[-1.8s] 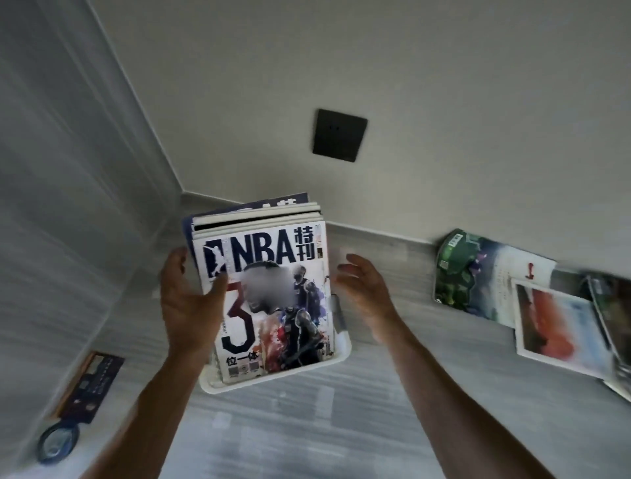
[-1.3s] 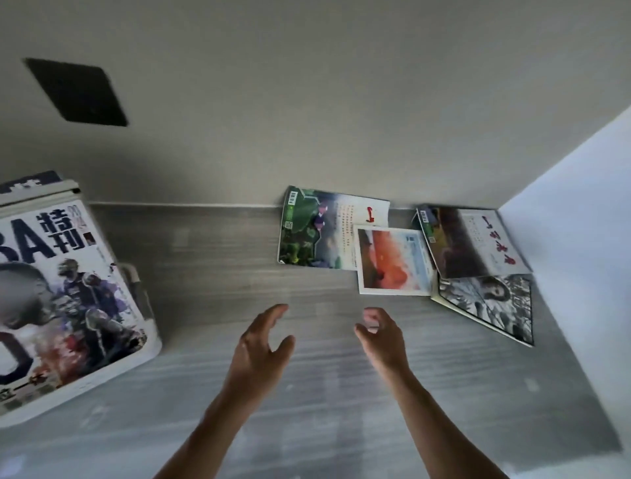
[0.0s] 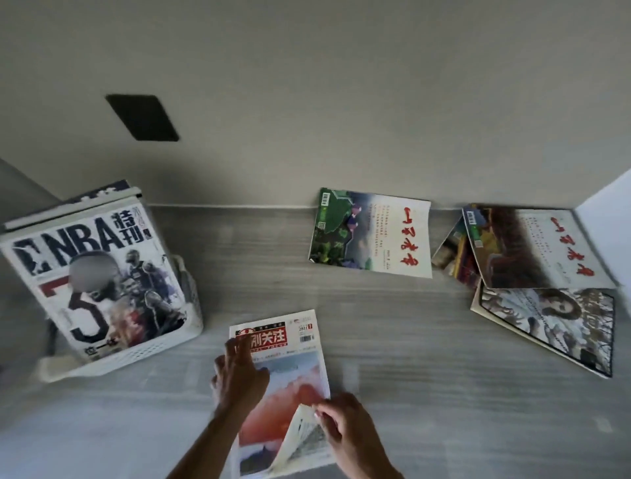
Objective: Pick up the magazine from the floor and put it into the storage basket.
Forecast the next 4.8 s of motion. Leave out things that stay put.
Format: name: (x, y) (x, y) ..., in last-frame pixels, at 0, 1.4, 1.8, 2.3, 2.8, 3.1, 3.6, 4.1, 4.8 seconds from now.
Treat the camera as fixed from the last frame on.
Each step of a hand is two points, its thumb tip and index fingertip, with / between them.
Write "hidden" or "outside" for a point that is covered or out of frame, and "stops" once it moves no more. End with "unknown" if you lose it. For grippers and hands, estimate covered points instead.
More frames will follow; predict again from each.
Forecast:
magazine with red and blue sky cover: (281, 390) (87, 297) (108, 300) (108, 300) (108, 300) (108, 300) (108, 300) (108, 300) hidden
white magazine with green landscape cover: (373, 233) (373, 233) (373, 233) (370, 234) (345, 342) (340, 395) (243, 340) (86, 253) (109, 278)
left hand: (263, 370)/(252, 338) (56, 324)/(18, 299) (262, 344)/(243, 292) (309, 338)/(280, 284) (278, 321)/(262, 310) (296, 371)/(304, 364) (143, 370)/(149, 353) outside (219, 361)/(223, 335)
right hand: (316, 414)/(310, 412) (135, 277)/(140, 257) (324, 304)/(331, 278) (368, 274)/(371, 267) (384, 381)/(375, 368) (372, 408)/(370, 371) (280, 347)/(276, 339) (124, 256)/(117, 249) (313, 368)/(305, 357)

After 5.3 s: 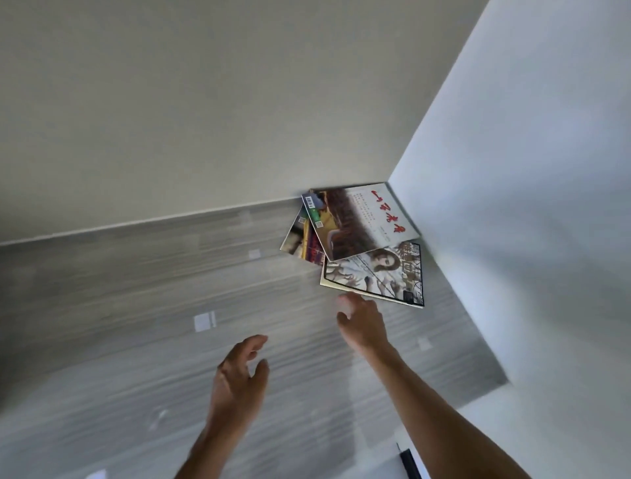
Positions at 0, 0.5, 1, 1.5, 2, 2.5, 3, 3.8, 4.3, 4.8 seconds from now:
magazine with woman and reaching hands cover: (377, 272) (377, 272) (377, 272) (384, 267) (260, 337) (251, 353) (210, 345) outside outside outside
left hand: (261, 365)/(267, 340) (249, 367)/(257, 346) (236, 369)/(243, 349) (223, 363)/(231, 347) (159, 383)/(163, 360) (196, 354)/(181, 330) (127, 406)/(134, 381) outside outside (243, 382)/(237, 332)
right hand: (342, 315)/(337, 300) (327, 303)/(327, 285) (333, 296)/(337, 270) (360, 273)/(364, 270) (286, 397)/(278, 391) (258, 419)/(258, 425) (225, 359)/(228, 351) outside (82, 405)/(79, 382) (341, 304)/(342, 294)

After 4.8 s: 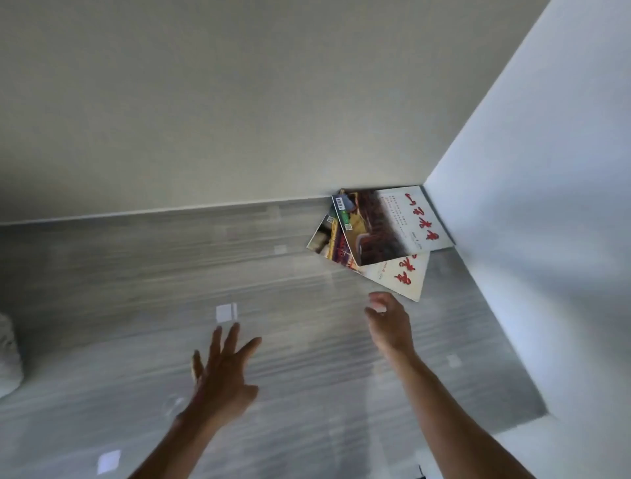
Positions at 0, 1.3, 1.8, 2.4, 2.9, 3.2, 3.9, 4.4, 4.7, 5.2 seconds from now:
white magazine with brown and gold cover: (390, 223) (304, 334) (285, 349) outside outside outside stops
white magazine with purple night scene cover: (370, 267) (370, 267) (370, 267) (370, 267) (370, 267) (370, 267) (370, 267) (370, 267) (375, 240) (335, 303)
left hand: (260, 379)/(258, 326) (236, 346)/(221, 334) (241, 369)/(243, 356) outside outside outside (298, 370)/(291, 300) (299, 367)/(290, 292) (300, 369)/(294, 295) (258, 322)/(262, 306)
right hand: (367, 309)/(368, 298) (324, 408)/(318, 418) (311, 356)/(316, 339) outside outside (135, 383)/(131, 371) (373, 286)/(379, 264) (376, 275)/(386, 268) (382, 278)/(380, 269) (360, 368)/(349, 349)

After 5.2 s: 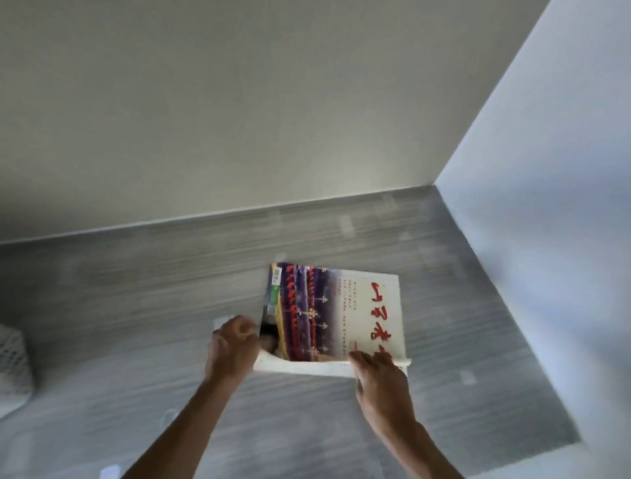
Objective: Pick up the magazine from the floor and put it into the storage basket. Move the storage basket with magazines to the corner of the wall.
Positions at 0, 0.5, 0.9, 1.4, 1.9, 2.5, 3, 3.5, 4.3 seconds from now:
white perforated storage basket: (14, 373) (14, 373) (14, 373) (14, 373) outside outside outside outside outside
white magazine with purple night scene cover: (333, 316) (300, 400) (212, 317) outside outside outside outside outside outside
left hand: (251, 339)/(255, 321) (256, 386)/(257, 383) (102, 396)/(111, 372) outside outside outside outside outside outside
right hand: (360, 387)/(347, 367) (316, 428)/(332, 395) (241, 338)/(243, 336) outside outside outside outside outside outside

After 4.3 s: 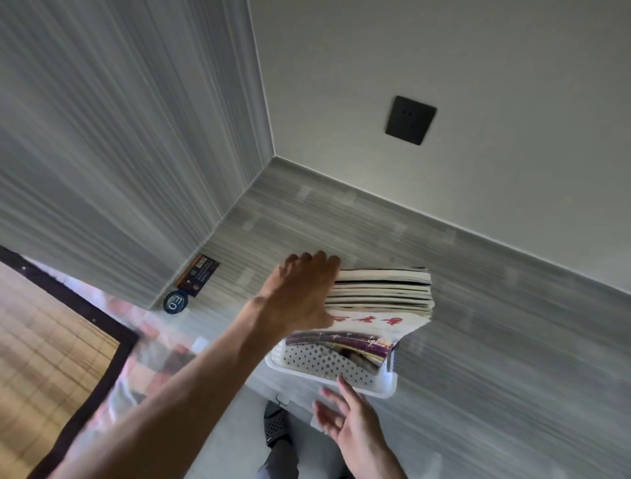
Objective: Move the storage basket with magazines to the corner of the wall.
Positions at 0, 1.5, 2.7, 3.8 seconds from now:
white perforated storage basket: (330, 365) (202, 251) (218, 260) (183, 258)
white magazine with purple night scene cover: (357, 332) (165, 203) (199, 226) (162, 223)
stack of NBA magazines: (375, 278) (171, 172) (177, 192) (162, 184)
left hand: (334, 308)/(339, 261) (146, 220)/(123, 183) (182, 276)/(180, 287) (144, 244)/(105, 220)
right hand: (333, 380)/(330, 388) (235, 249)/(239, 259) (232, 254)/(237, 258) (169, 224)/(117, 182)

